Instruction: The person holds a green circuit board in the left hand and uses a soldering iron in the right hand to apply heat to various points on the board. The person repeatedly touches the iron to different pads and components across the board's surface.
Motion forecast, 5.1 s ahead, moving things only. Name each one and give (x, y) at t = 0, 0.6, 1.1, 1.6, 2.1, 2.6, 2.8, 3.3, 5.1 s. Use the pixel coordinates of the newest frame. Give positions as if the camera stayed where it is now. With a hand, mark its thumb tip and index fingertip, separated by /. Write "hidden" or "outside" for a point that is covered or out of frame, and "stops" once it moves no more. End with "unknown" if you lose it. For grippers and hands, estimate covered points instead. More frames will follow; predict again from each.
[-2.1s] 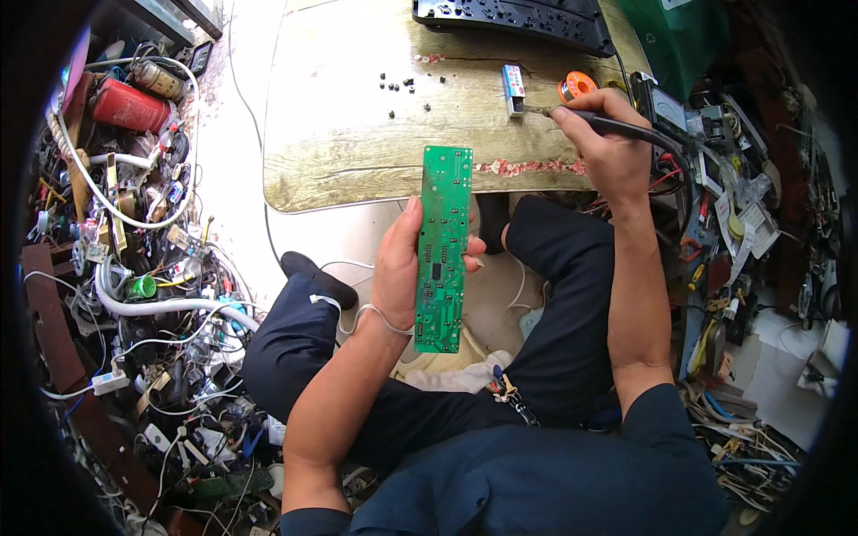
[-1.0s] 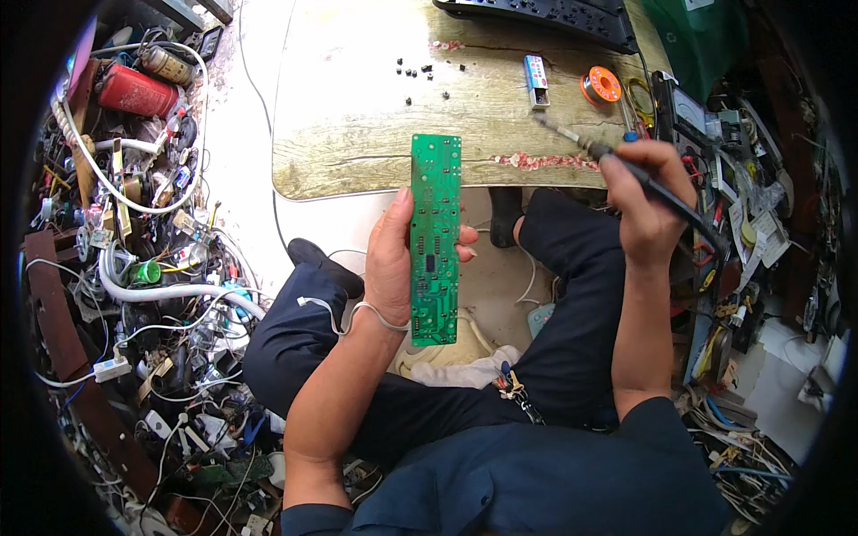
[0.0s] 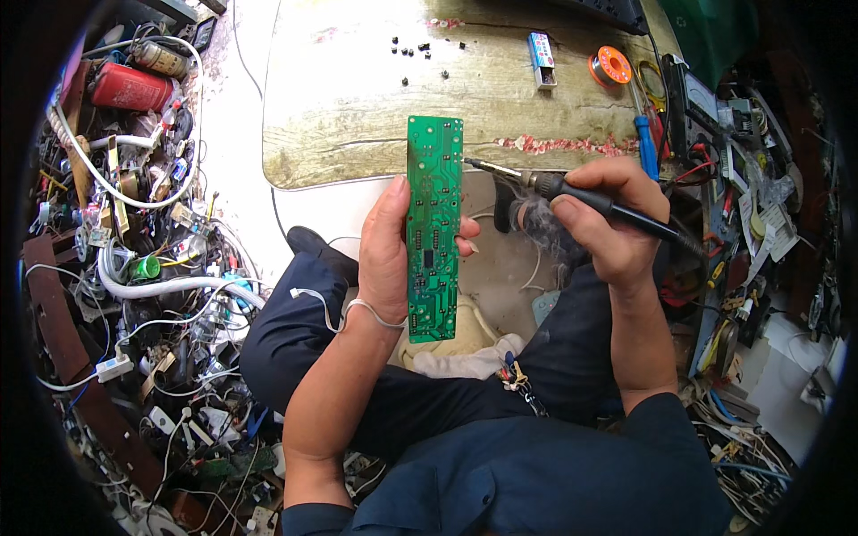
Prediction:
black-handled soldering iron: (576, 196) (586, 192) (580, 189) (580, 191) (584, 189) (577, 193) (578, 192) (667, 146) (564, 219)
right hand: (562, 202)/(576, 179) (573, 197)/(589, 177) (565, 199)/(580, 174) (566, 198)/(580, 174) (569, 198)/(585, 173) (561, 202)/(577, 178) (562, 201)/(578, 177) (667, 168)/(700, 153) (539, 225)/(558, 198)

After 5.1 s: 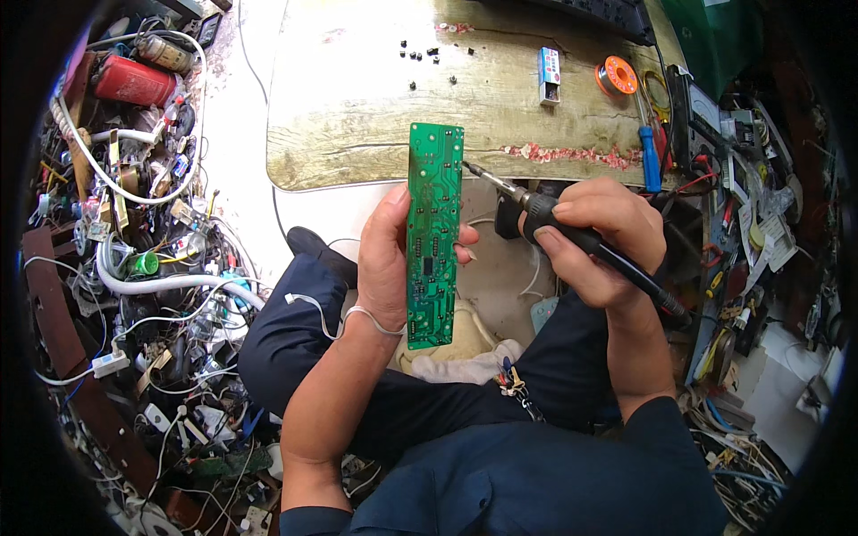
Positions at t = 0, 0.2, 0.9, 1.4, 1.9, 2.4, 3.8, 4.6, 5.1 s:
green circuit board: (433, 236) (433, 236) (433, 236) (432, 235) (432, 235) (433, 235) (403, 231) stops
black-handled soldering iron: (570, 229) (566, 226) (565, 224) (565, 224) (572, 223) (565, 222) (571, 221) (541, 222) (540, 221)
left hand: (394, 186)/(446, 189) (392, 187)/(445, 190) (392, 183)/(446, 189) (390, 183)/(446, 188) (392, 184)/(444, 188) (395, 185)/(444, 189) (357, 181)/(412, 182) stops
right hand: (544, 234)/(565, 209) (543, 232)/(561, 207) (543, 229)/(559, 204) (543, 229)/(560, 204) (549, 231)/(568, 205) (544, 228)/(561, 203) (545, 234)/(573, 202) (515, 235)/(534, 205) (514, 233)/(531, 203)

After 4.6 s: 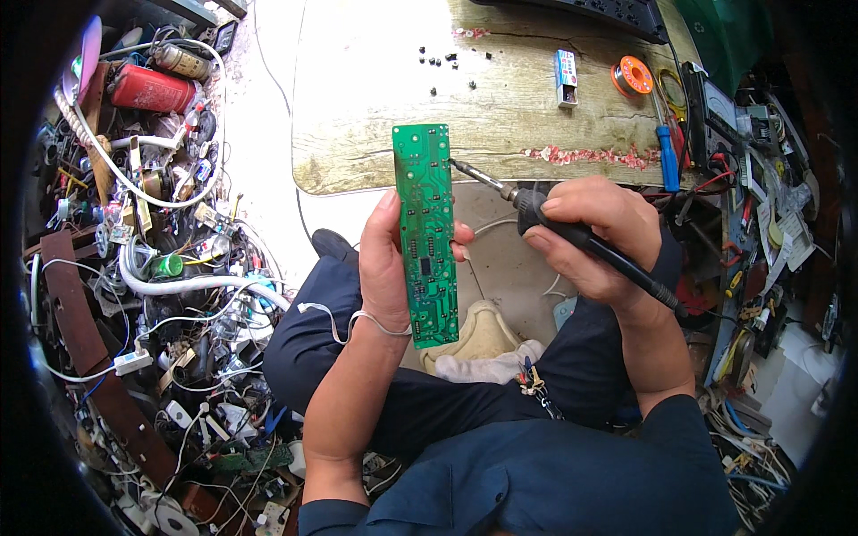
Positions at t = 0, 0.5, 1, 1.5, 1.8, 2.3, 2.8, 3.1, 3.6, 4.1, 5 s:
green circuit board: (428, 237) (429, 238) (428, 235) (422, 226) (417, 235) (418, 235) (420, 234) (420, 236) (422, 234) (420, 228) (405, 233)
black-handled soldering iron: (560, 224) (559, 223) (558, 222) (591, 205) (570, 219) (557, 223) (553, 220) (552, 219) (552, 219) (550, 218) (558, 223)
left hand: (385, 191)/(441, 194) (382, 188)/(441, 189) (389, 192)/(434, 196) (413, 202)/(417, 187) (371, 188)/(424, 188) (373, 190)/(429, 191) (374, 190)/(429, 191) (374, 190)/(429, 191) (379, 190)/(428, 195) (426, 197)/(425, 191) (358, 192)/(417, 187)
right hand: (535, 237)/(553, 207) (534, 235)/(550, 205) (531, 233)/(547, 206) (567, 209)/(589, 186) (543, 230)/(565, 198) (528, 235)/(545, 206) (528, 232)/(543, 202) (526, 231)/(542, 201) (527, 231)/(543, 201) (522, 222)/(532, 198) (531, 237)/(551, 205)

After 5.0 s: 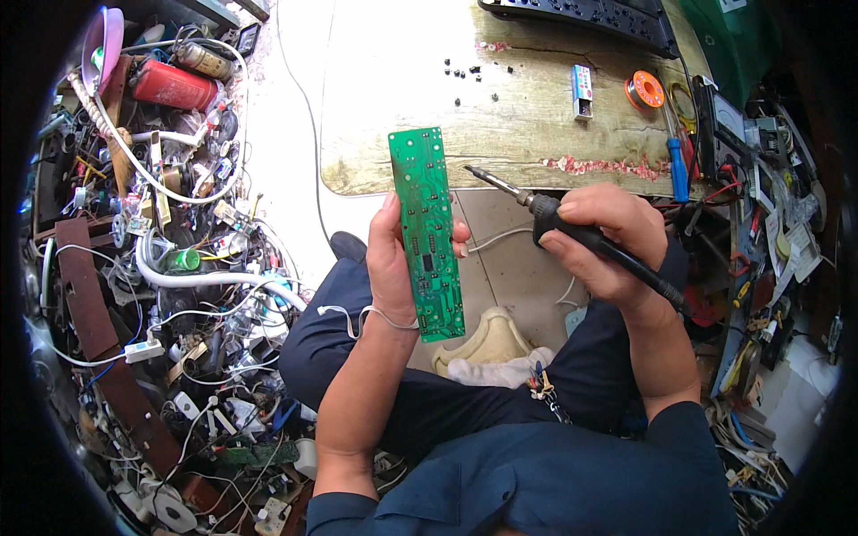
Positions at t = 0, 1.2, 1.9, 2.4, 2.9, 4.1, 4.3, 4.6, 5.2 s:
black-handled soldering iron: (572, 228) (559, 230) (560, 226) (586, 219) (562, 233) (555, 229) stops
left hand: (385, 193)/(441, 192) (393, 195)/(446, 196) (425, 205)/(434, 190) (389, 193)/(424, 191) (384, 194)/(436, 195) (389, 196)/(437, 198) (388, 197)/(437, 199) (390, 197)/(436, 199) (395, 200)/(433, 197)
right hand: (548, 241)/(567, 210) (534, 243)/(547, 211) (535, 238)/(548, 209) (563, 228)/(582, 201) (534, 247)/(551, 216) (530, 245)/(543, 212) stops

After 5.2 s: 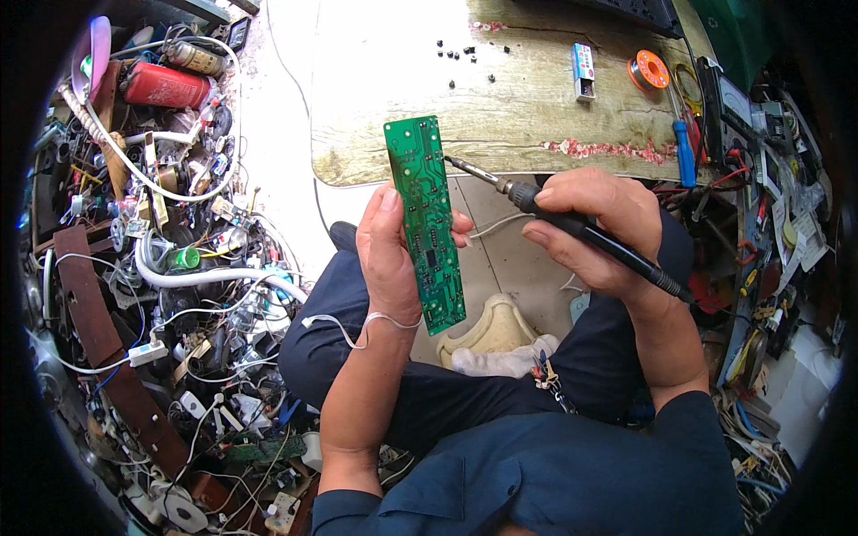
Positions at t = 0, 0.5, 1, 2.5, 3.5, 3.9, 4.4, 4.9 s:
green circuit board: (428, 225) (412, 219) (403, 227) (420, 229) (132, 447) (387, 259) (454, 247) (451, 245)
black-handled soldering iron: (558, 217) (589, 207) (673, 146) (564, 221) (617, 202) (649, 207) (589, 232) (580, 227)
left hand: (388, 189)/(429, 185) (410, 200)/(401, 183) (358, 187)/(405, 183) (374, 194)/(426, 187) unknown
right hand: (534, 233)/(545, 200) (563, 212)/(577, 187) (647, 131)/(657, 121) (538, 237)/(556, 204) (585, 202)/(596, 183) (619, 206)/(639, 189) (561, 230)/(581, 212) (554, 228)/(572, 207)

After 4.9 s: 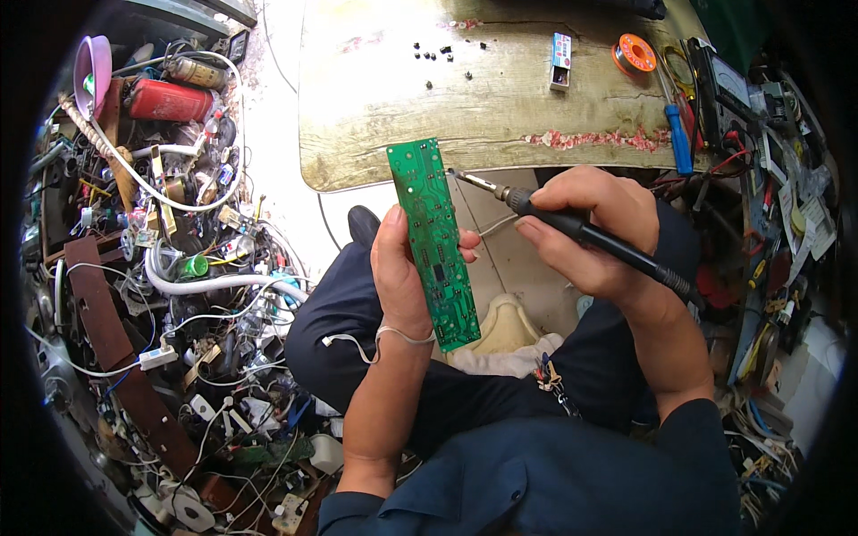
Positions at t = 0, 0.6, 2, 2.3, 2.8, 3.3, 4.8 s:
green circuit board: (436, 245) (433, 245) (408, 232) (411, 237) (405, 240) (407, 239) (421, 238)
black-handled soldering iron: (556, 220) (552, 219) (572, 203) (573, 212) (550, 227) (546, 232) (593, 200)
left hand: (389, 208)/(436, 207) (386, 210)/(436, 205) (407, 203)/(402, 191) (368, 207)/(409, 202) (355, 209)/(411, 199) (360, 211)/(413, 202) (407, 223)/(408, 204)
right hand: (531, 223)/(545, 200) (523, 224)/(536, 200) (544, 204)/(559, 184) (545, 218)/(565, 191) (520, 237)/(535, 208) (514, 245)/(530, 215) (569, 194)/(583, 173)

